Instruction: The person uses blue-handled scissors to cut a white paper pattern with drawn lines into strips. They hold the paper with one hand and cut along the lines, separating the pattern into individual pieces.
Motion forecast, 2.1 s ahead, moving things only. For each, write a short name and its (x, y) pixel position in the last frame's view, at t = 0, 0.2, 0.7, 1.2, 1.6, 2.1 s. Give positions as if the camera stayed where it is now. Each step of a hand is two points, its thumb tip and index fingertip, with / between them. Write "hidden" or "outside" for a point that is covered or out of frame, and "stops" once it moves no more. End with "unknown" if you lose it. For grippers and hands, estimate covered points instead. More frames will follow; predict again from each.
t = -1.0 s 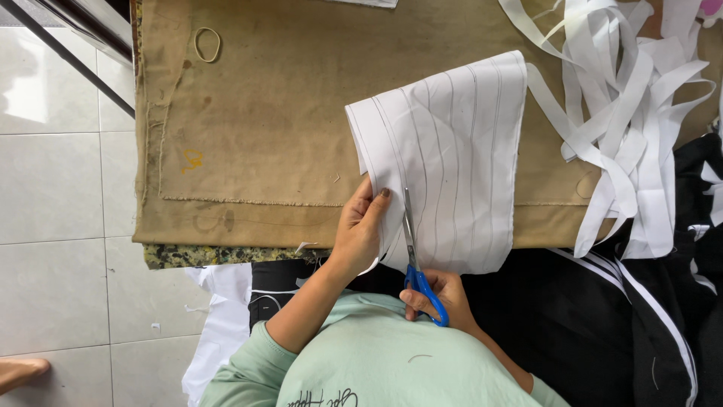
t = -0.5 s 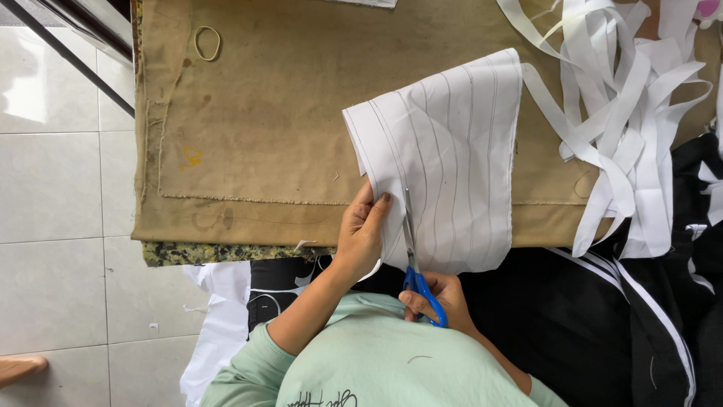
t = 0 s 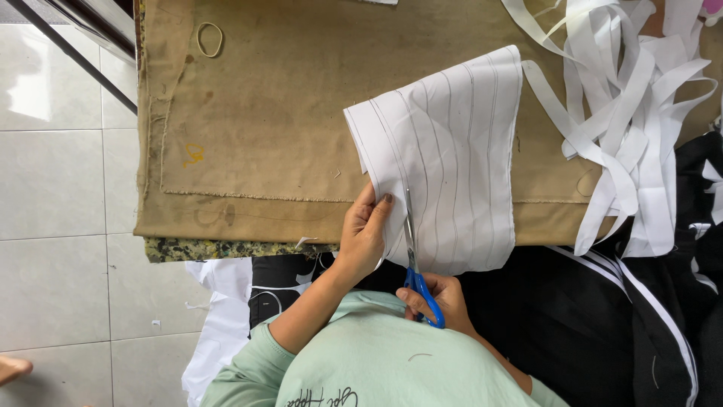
left hand: (388, 195)/(395, 170) (388, 197)/(398, 171) (389, 200)/(395, 174) (393, 205)/(399, 179) stops

